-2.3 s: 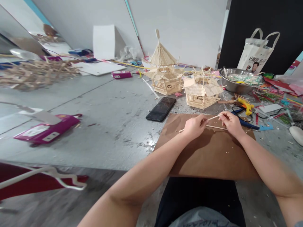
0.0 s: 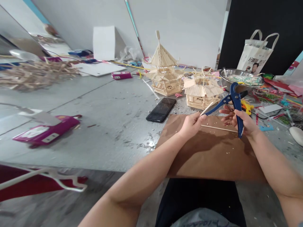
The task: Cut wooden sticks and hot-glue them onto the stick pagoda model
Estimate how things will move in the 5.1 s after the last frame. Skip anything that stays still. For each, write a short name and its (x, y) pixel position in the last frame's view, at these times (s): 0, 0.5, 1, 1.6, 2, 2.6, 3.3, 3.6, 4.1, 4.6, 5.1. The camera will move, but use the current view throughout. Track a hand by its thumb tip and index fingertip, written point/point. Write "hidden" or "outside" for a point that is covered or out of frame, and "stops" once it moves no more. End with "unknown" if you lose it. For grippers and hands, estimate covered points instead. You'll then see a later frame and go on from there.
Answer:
long thin wooden stick: (203, 113) (212, 125) (205, 112) (186, 78) (187, 71) (188, 74) stops
blue hand cutter: (235, 101) (238, 103) (229, 109) (222, 115) (218, 120) stops
left hand: (205, 116)/(202, 123) (214, 127)/(208, 133) (204, 114)/(205, 116) (183, 79)/(186, 79) (184, 72)/(187, 72) (185, 74)/(188, 74) (185, 74)/(188, 74) (186, 73)/(188, 75) stops
right hand: (233, 111)/(224, 112) (232, 115)/(219, 108) (224, 117)/(226, 109) (222, 122)/(223, 111) (221, 126)/(221, 115) stops

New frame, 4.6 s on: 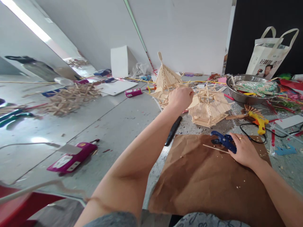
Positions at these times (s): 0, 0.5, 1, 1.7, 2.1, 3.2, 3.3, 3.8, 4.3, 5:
long thin wooden stick: (194, 92) (194, 92) (194, 92) (194, 92) (193, 92) (194, 92) (193, 92) (158, 105) (167, 106) (168, 95)
tall stick pagoda with pointed roof: (166, 82) (166, 82) (166, 82) (166, 82) (166, 82) (166, 82) (166, 82) (166, 82) (170, 86) (174, 82)
left hand: (191, 93)/(192, 95) (191, 93)/(192, 95) (191, 93)/(192, 95) (191, 93)/(191, 96) (192, 93)/(193, 96) (192, 93)/(193, 96) (191, 93)/(193, 97) (153, 98)/(159, 98) (160, 101)/(164, 99) (158, 87)/(167, 85)

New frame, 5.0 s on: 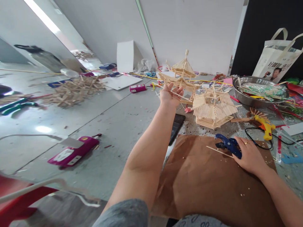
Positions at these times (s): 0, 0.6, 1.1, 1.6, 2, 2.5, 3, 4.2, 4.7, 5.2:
long thin wooden stick: (173, 93) (166, 98) (170, 101) (172, 106) (175, 101) (211, 116) (227, 137) (218, 135) (214, 135) (219, 139)
blue hand cutter: (232, 145) (231, 145) (231, 145) (232, 144) (235, 142) (235, 142) (235, 141) (237, 143) (262, 122) (249, 132)
left hand: (165, 85)/(174, 83) (157, 92)/(167, 88) (162, 95)/(170, 92) (166, 98)/(169, 98) (149, 76)/(170, 82) (216, 107)/(219, 114) (232, 133)/(233, 137) (218, 138)/(219, 138) (215, 138)/(216, 139) (220, 140)/(219, 149)
right hand: (235, 152)/(234, 138) (235, 152)/(234, 138) (235, 152)/(234, 138) (234, 151)/(235, 137) (235, 150)/(238, 135) (234, 150)/(239, 135) (236, 145)/(238, 135) (242, 154)/(246, 152) (257, 137)/(258, 139) (244, 148)/(240, 140)

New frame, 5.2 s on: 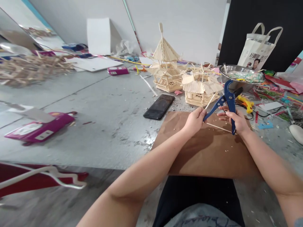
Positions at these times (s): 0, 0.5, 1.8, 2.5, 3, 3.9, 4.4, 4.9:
long thin wooden stick: (205, 109) (209, 112) (207, 108) (207, 109) (171, 98) (167, 95) (163, 92) (162, 82)
blue hand cutter: (229, 100) (231, 101) (219, 114) (219, 114) (221, 112) (219, 117) stops
left hand: (205, 110)/(205, 118) (210, 112)/(209, 120) (206, 110)/(208, 115) (206, 113)/(205, 117) (168, 88)/(169, 86) (162, 86)/(163, 85) (156, 86)/(159, 83) (152, 75)/(158, 73)
right hand: (226, 113)/(223, 109) (231, 116)/(222, 107) (220, 122)/(218, 110) (220, 122)/(219, 109) (222, 120)/(221, 107) (221, 123)/(220, 111) stops

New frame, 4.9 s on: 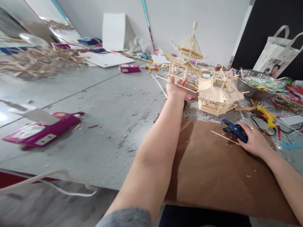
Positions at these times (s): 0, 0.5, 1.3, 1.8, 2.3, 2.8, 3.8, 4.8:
long thin wooden stick: (177, 85) (180, 80) (174, 75) (172, 74) (166, 80) (173, 91) hidden (228, 39)
left hand: (168, 78)/(174, 75) (169, 66)/(177, 64) (157, 61)/(168, 56) (154, 61)/(165, 55) (154, 70)/(163, 65) (167, 83)/(173, 81) unknown

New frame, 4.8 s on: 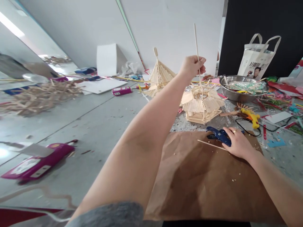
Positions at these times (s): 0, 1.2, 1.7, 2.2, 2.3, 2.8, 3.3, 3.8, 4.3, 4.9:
left hand: (203, 59)/(205, 62) (204, 70)/(204, 67) (202, 70)/(202, 66) (203, 66)/(204, 72) (202, 68)/(205, 70) (200, 68)/(203, 67) (200, 70)/(204, 69) (200, 68)/(204, 71) stops

